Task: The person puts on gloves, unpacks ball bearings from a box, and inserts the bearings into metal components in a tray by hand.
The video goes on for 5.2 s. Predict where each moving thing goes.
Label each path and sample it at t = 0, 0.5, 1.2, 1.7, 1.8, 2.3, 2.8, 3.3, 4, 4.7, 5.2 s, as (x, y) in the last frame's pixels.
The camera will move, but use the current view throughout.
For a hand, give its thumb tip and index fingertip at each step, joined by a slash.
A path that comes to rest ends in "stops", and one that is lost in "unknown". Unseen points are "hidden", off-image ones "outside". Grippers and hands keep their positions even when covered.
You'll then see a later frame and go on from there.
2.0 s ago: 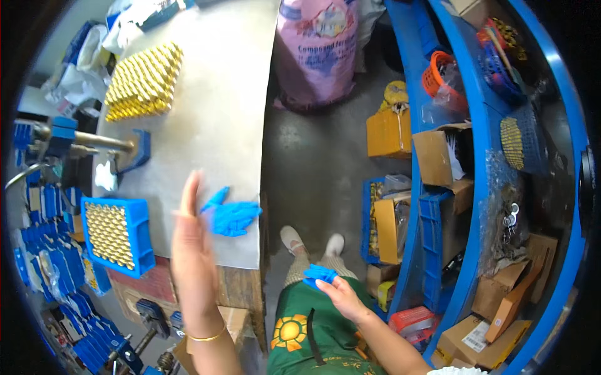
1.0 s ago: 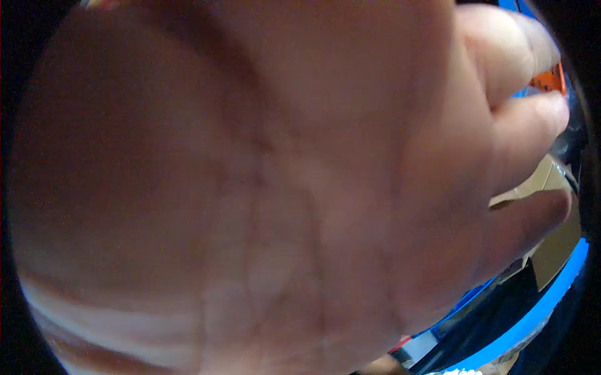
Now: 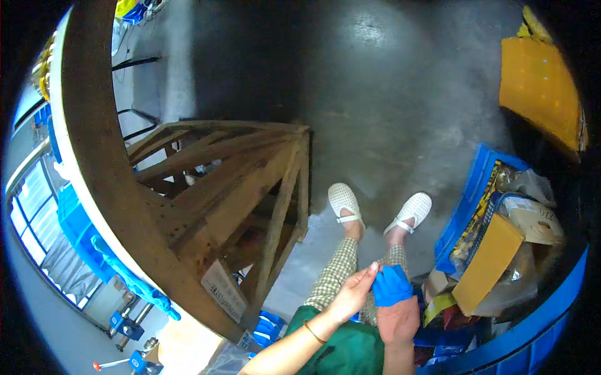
bright blue rubber glove: (392, 285) (374, 296) (351, 281) (349, 295) (358, 303) outside hidden hidden hidden hidden hidden
left hand: (375, 266)/(390, 265) (355, 287)/(367, 293) (328, 268)/(334, 269) (320, 271)/(323, 268) (320, 287)/(332, 280) (286, 361)/(298, 355) unknown
right hand: (415, 296)/(395, 269) (395, 309)/(374, 282) (356, 300)/(344, 279) (363, 321)/(345, 289) (368, 334)/(351, 294) outside unknown

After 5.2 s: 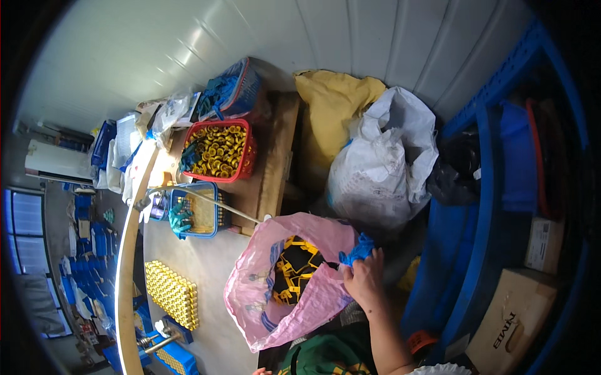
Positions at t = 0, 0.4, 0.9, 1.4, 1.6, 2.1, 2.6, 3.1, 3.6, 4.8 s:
bright blue rubber glove: (358, 250) (362, 274) (240, 370) outside outside outside outside outside outside outside
large pink woven sack: (293, 277) (296, 271) (308, 286) stops
left hand: (262, 374)/(265, 370) (263, 374)/(269, 372) (235, 369)/(241, 363) outside outside outside outside outside outside outside
right hand: (344, 267)/(354, 267) (332, 295)/(352, 273) outside outside outside outside outside outside outside outside

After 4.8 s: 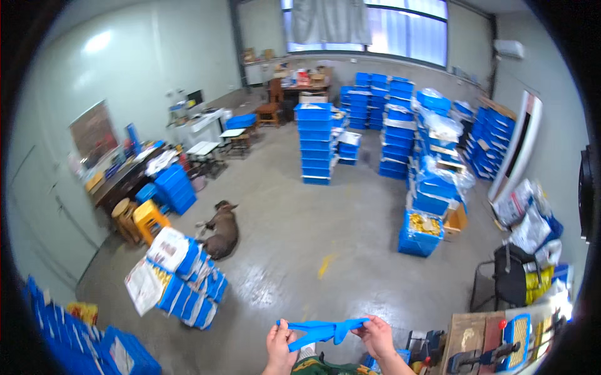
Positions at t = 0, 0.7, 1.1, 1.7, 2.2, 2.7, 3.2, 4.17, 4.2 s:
bright blue rubber glove: (322, 331) (396, 270) (433, 263) (508, 299) (518, 312) (513, 371) hidden (514, 337) (512, 338)
left hand: (281, 321)/(284, 327) (386, 231)/(383, 238) (427, 218)/(426, 222) (474, 211)/(474, 213) (497, 230)/(498, 230) (493, 240)/(490, 242) (496, 256)/(491, 257) (495, 252)/(492, 254) (495, 251)/(493, 252)
right hand: (361, 322)/(360, 319) (440, 278)/(435, 276) (464, 266)/(458, 267) (527, 298)/(525, 299) (536, 305)/(533, 305) unknown

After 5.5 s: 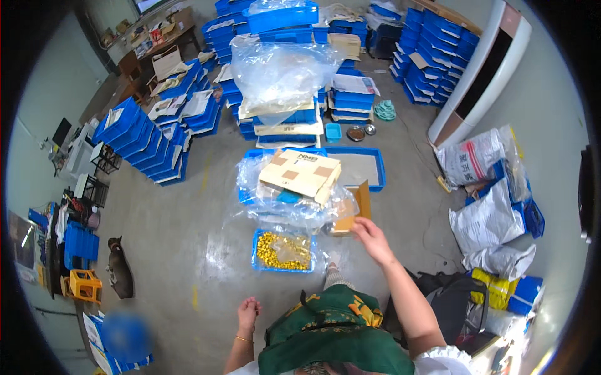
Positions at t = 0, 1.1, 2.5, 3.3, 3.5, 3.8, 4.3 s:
NMB cardboard box with plastic liner: (300, 174) (345, 230) outside outside stops
black office armchair: (441, 305) (441, 305) (441, 305) (454, 297) (455, 307) (401, 325) (407, 334)
left hand: (253, 299)/(256, 299) (274, 266)/(274, 269) (457, 360)/(452, 357) (470, 322)/(478, 313) (469, 324)/(475, 315) (442, 370)/(443, 374) (455, 361)/(453, 363)
right hand: (356, 225)/(354, 220) (355, 259)/(363, 248) (423, 373)/(420, 368) (390, 351)/(386, 354) (395, 346)/(396, 349) (382, 346)/(379, 339) (437, 373)/(431, 373)

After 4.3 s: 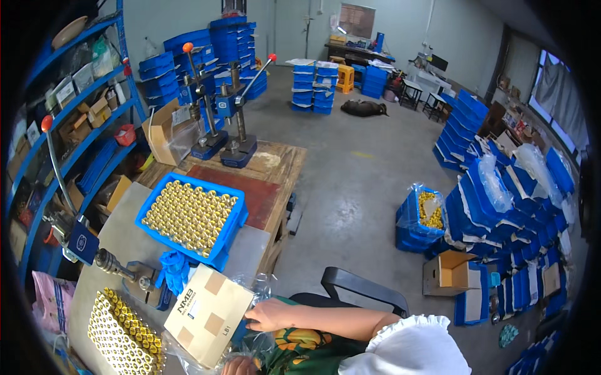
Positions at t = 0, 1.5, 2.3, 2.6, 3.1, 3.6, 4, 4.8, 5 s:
worn teal rubber glove: hidden (217, 360) (194, 370) hidden hidden hidden (168, 309) (167, 369) outside
left hand: (249, 368)/(249, 361) (224, 366)/(206, 369) (215, 371)/(216, 364) (227, 348)/(224, 340) (189, 361)/(180, 352) (203, 367)/(214, 359) (216, 323)/(227, 310) outside/(160, 360) (205, 373)/(196, 371)
right hand: (249, 327)/(251, 320) (208, 362)/(206, 355) outside (211, 371)/(209, 357) (209, 342)/(210, 335) outside (186, 369)/(191, 360) outside outside

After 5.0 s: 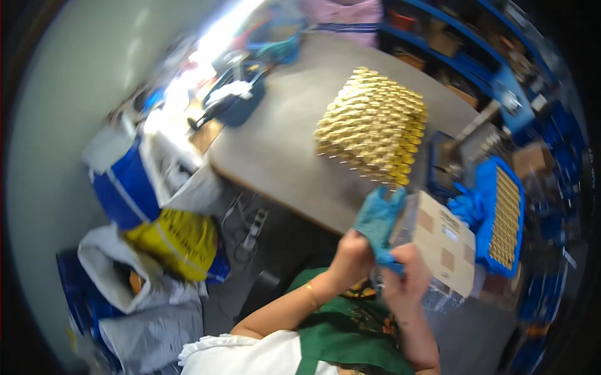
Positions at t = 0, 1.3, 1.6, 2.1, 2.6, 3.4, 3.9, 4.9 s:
worn teal rubber glove: (378, 223) (336, 224) (349, 235) (362, 235) (362, 256) (348, 244) (297, 234) (306, 265)
left hand: (381, 251)/(385, 240) (353, 208)/(359, 217) (373, 219)/(380, 230) (383, 212)/(393, 225) (384, 253)/(392, 253) (343, 218)/(353, 201) (275, 216)/(304, 192) (238, 235)/(323, 218)
right hand: (387, 261)/(388, 257) (342, 234)/(341, 230) (347, 245)/(348, 241) (358, 249)/(357, 244) (351, 272)/(357, 264) (350, 259)/(351, 246) (312, 267)/(310, 264) (299, 261)/(295, 258)

